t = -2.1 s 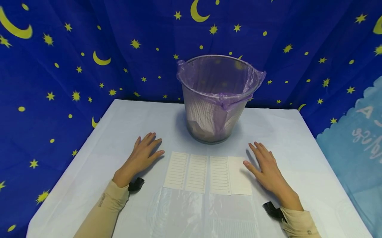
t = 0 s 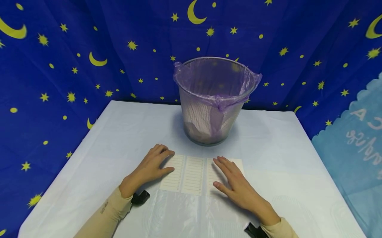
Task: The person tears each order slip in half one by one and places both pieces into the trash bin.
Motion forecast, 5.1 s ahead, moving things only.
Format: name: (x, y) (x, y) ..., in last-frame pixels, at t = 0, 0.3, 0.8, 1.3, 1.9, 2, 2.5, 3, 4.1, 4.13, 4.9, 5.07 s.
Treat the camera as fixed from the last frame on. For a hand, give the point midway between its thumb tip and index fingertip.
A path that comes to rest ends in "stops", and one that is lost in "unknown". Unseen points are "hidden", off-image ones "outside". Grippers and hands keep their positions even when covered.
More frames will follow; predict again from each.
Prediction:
white paper order slip: (173, 173) (173, 173) (173, 173) (173, 173) (173, 173) (173, 173) (173, 170) (169, 154) (193, 157) (194, 158) (211, 171) (212, 174)
left hand: (172, 161) (173, 162) (172, 163) (172, 159) (173, 161) (172, 160) (169, 159) (160, 147) (177, 158) (179, 158) (196, 173) (198, 176)

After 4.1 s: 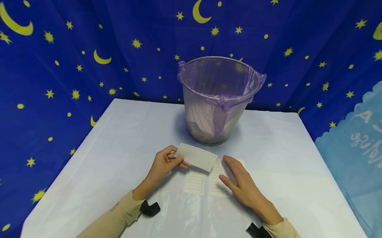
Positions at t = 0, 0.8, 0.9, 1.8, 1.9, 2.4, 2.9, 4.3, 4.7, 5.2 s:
white paper order slip: (196, 157) (214, 171) (215, 173) (214, 184) (211, 188) (211, 194) (212, 194) (217, 167) (219, 151) (222, 135)
left hand: (181, 158) (199, 173) (201, 176) (206, 179) (206, 179) (207, 184) (210, 186) (215, 160) (216, 144) (218, 128)
right hand: (221, 167) (225, 167) (226, 168) (219, 178) (216, 181) (212, 187) (211, 187) (218, 160) (220, 144) (223, 128)

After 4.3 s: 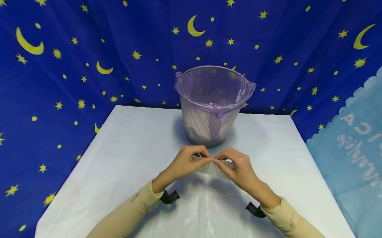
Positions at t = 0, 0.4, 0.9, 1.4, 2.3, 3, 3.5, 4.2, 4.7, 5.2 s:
white paper order slip: (212, 168) (212, 154) (214, 140) (217, 129) (222, 116) (221, 101) (221, 93) (219, 90) (217, 88) (217, 84)
left hand: (209, 162) (210, 147) (211, 133) (215, 120) (220, 105) (219, 89) (219, 82) (217, 79) (214, 77) (214, 72)
right hand: (213, 162) (213, 147) (216, 133) (219, 120) (225, 105) (225, 89) (224, 81) (221, 78) (218, 76) (218, 72)

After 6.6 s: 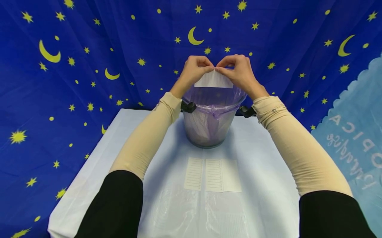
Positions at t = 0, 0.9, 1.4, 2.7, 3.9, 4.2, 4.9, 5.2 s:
white paper order slip: (214, 79) (215, 81) (216, 81) (202, 83) (192, 76) (194, 78) hidden hidden
left hand: (212, 68) (213, 70) (214, 70) (202, 75) (192, 65) (194, 67) (187, 70) (174, 70)
right hand: (215, 67) (216, 68) (218, 69) (221, 60) (234, 65) (234, 65) (247, 65) (257, 72)

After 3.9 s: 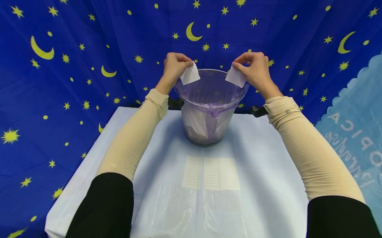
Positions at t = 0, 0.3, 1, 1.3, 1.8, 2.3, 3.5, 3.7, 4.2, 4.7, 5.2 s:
left hand: (190, 62) (192, 64) (185, 68) (172, 68) (165, 70) (167, 80) (171, 107) (171, 111) (170, 120) (171, 126) (170, 128)
right hand: (233, 62) (233, 63) (246, 62) (256, 70) (260, 75) (259, 86) (251, 117) (248, 120) (243, 130) (241, 134) (240, 136)

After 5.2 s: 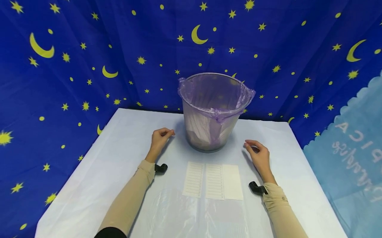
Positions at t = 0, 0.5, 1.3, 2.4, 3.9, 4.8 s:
left hand: (172, 132) (172, 134) (172, 135) (173, 135) (173, 135) (179, 140)

